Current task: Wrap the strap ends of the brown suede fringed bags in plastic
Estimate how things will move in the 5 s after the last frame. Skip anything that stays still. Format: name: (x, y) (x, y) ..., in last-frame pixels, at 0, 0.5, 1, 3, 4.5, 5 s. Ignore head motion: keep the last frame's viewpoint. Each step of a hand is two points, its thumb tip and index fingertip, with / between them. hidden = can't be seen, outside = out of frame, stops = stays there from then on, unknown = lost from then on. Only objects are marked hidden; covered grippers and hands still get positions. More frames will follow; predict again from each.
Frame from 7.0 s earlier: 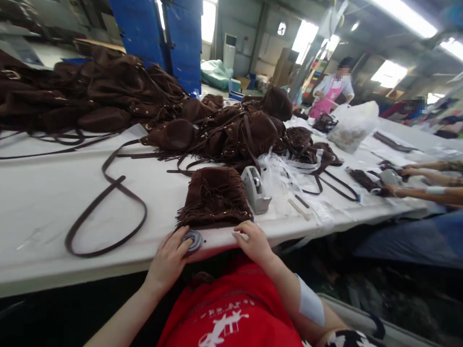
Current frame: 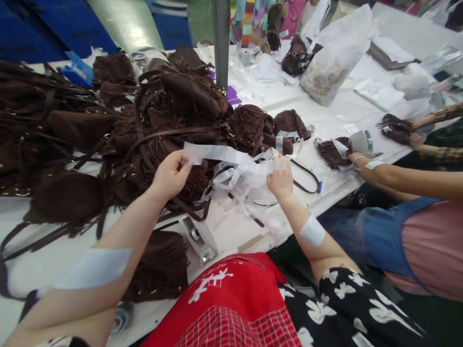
translucent plastic strip: (221, 154) (211, 198) (213, 229) hidden hidden hidden
left hand: (191, 163)/(193, 162) (212, 197)/(218, 195) (212, 232)/(222, 221) (208, 253)/(207, 265) (233, 206)/(230, 207) unknown
right hand: (267, 175)/(270, 165) (215, 239)/(214, 238) (214, 234)/(215, 241) (200, 201)/(204, 195) (304, 234)/(305, 236) (296, 210)/(295, 212)

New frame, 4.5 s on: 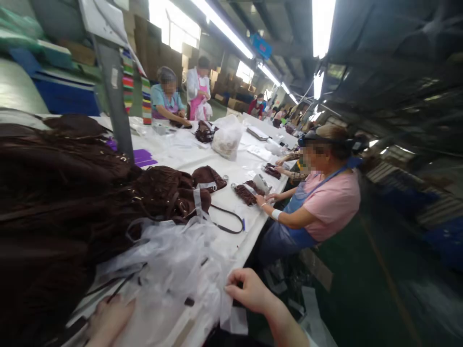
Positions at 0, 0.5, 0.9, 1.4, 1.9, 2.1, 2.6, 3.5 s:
bunch of long translucent plastic strips: hidden hidden (90, 286) hidden hidden hidden outside outside
right hand: (227, 291)/(228, 292) (216, 264)/(215, 266) (205, 254)/(209, 259) (170, 290)/(176, 293) outside outside outside outside

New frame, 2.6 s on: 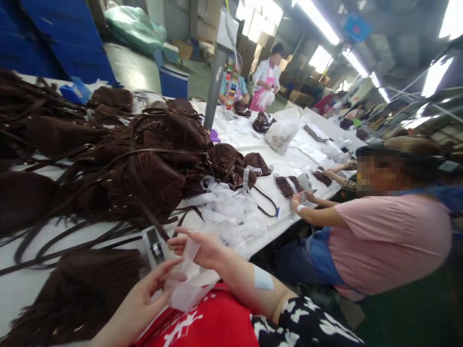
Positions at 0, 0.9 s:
bunch of long translucent plastic strips: (185, 275) (207, 256)
left hand: (177, 287)/(181, 261) (145, 336)/(143, 338)
right hand: (187, 230)/(176, 230) (203, 240)/(197, 248)

